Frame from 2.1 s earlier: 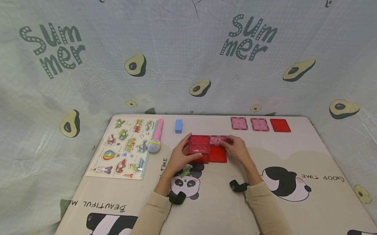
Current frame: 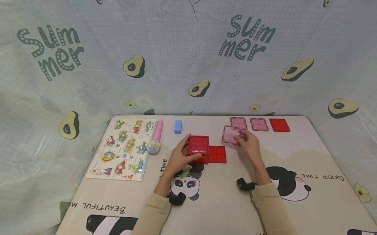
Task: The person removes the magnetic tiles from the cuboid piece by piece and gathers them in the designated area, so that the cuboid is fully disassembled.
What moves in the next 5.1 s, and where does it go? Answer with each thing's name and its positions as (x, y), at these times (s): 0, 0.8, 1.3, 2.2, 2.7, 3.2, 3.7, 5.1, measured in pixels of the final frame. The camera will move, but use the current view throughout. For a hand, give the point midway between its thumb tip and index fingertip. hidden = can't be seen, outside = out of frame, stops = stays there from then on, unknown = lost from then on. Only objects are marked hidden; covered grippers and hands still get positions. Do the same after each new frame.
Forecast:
pink square magnetic tile: (232, 136) (240, 140) stops
right hand: (234, 134) (244, 135) (246, 138) (245, 142) (245, 144) (247, 147) (247, 143) (223, 148)

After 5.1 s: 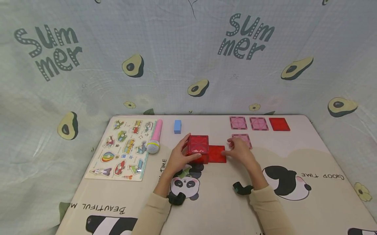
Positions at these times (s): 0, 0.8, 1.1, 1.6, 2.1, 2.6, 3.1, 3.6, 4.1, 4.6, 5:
red square magnetic tile: (217, 154) (217, 154) (217, 154) (217, 153) (217, 152) (217, 151) (219, 149) (223, 143) (234, 137) (249, 131) (258, 131)
right hand: (222, 147) (217, 154) (217, 154) (218, 153) (217, 152) (217, 150) (219, 146) (227, 141) (239, 136) (253, 131) (262, 131)

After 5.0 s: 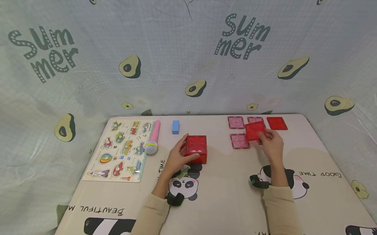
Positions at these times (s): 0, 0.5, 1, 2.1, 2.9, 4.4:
red square magnetic tile: (256, 131) (262, 134) (263, 137) (262, 140) stops
right hand: (260, 131) (267, 132) (268, 136) (267, 142) (269, 138) (240, 130)

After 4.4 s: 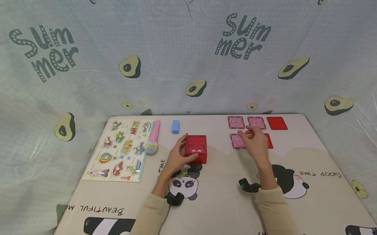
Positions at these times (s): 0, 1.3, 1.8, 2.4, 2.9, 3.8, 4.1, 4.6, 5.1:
red square magnetic tile: (197, 144) (197, 144) (196, 144) (196, 143) (197, 142) (207, 136) (216, 133) (234, 129) (255, 127)
right hand: (240, 129) (205, 143) (201, 143) (200, 141) (202, 139) (212, 136) (221, 134) (240, 130) (261, 127)

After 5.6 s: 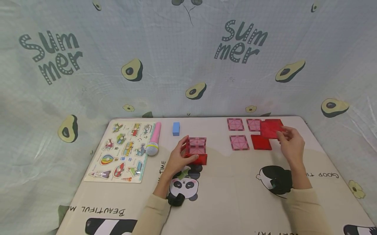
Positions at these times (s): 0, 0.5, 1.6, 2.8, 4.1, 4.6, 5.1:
red square magnetic tile: (271, 130) (281, 134) (282, 141) stops
right hand: (278, 129) (289, 133) (289, 141) (288, 138) (251, 129) (232, 135) (209, 145)

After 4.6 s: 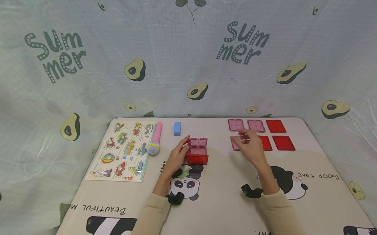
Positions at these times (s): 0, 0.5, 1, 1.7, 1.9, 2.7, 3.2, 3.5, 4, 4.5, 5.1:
red square magnetic tile: (199, 159) (199, 159) (200, 160) (201, 161) (201, 162) (206, 163) (219, 162) (226, 163) (235, 162) (244, 164) (246, 165)
right hand: (233, 135) (210, 145) (201, 157) (203, 162) (203, 163) (207, 163) (220, 159) (228, 157) (238, 155) (246, 156) (248, 159)

